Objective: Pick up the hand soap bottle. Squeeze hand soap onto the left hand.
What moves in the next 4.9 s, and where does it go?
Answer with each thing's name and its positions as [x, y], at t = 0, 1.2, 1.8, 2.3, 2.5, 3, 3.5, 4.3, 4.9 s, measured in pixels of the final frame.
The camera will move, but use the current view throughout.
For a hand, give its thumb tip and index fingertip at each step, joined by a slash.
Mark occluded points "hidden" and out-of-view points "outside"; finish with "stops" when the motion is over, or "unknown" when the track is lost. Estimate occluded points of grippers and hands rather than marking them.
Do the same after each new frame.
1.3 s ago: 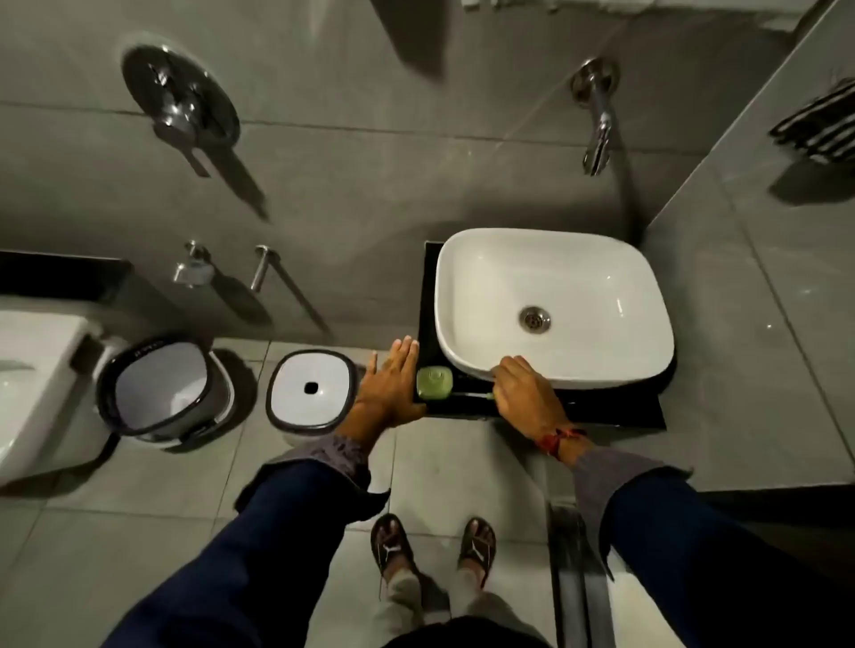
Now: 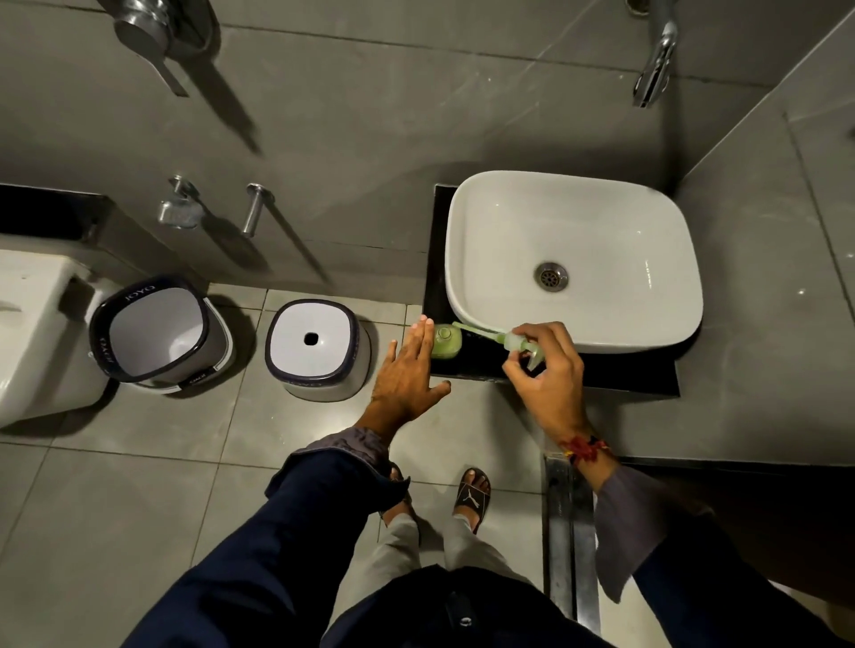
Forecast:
pale green soap pump with tube: [518, 345] [445, 332] stops
right hand: [517, 353]/[521, 334] [431, 334]/[451, 318] [430, 338]/[449, 319] [432, 334]/[449, 321] [432, 327]/[456, 322] [434, 331]/[453, 339] [438, 332]/[455, 327] stops

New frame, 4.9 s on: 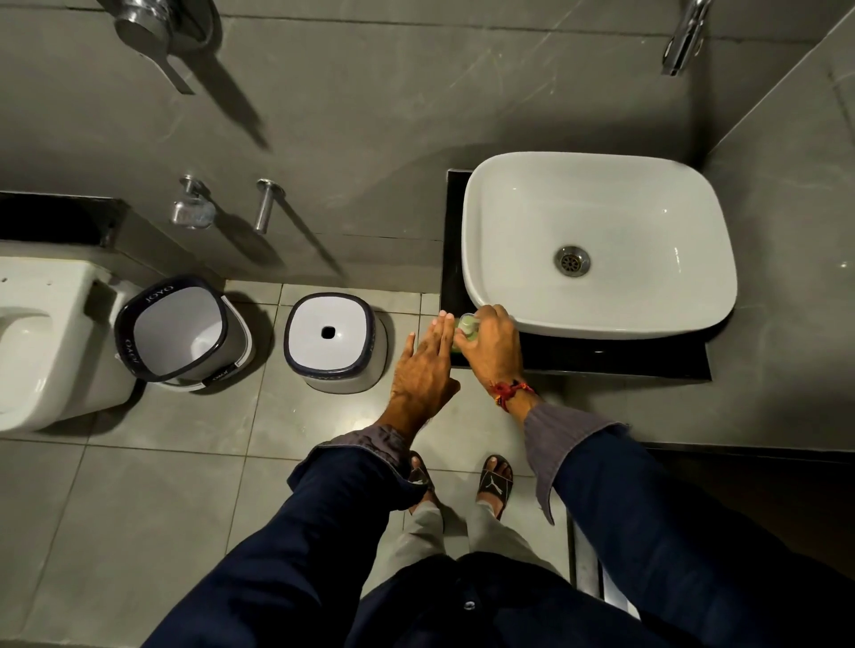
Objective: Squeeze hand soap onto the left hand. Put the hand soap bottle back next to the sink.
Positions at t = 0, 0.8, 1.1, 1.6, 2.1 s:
left hand: [455, 379]/[448, 318] [454, 381]/[449, 319] [455, 381]/[447, 318] [463, 381]/[437, 320] [458, 357]/[434, 312]
right hand: [456, 327]/[476, 317] [457, 337]/[485, 320] [475, 335]/[478, 344] [487, 349]/[499, 332] [470, 352]/[475, 323]

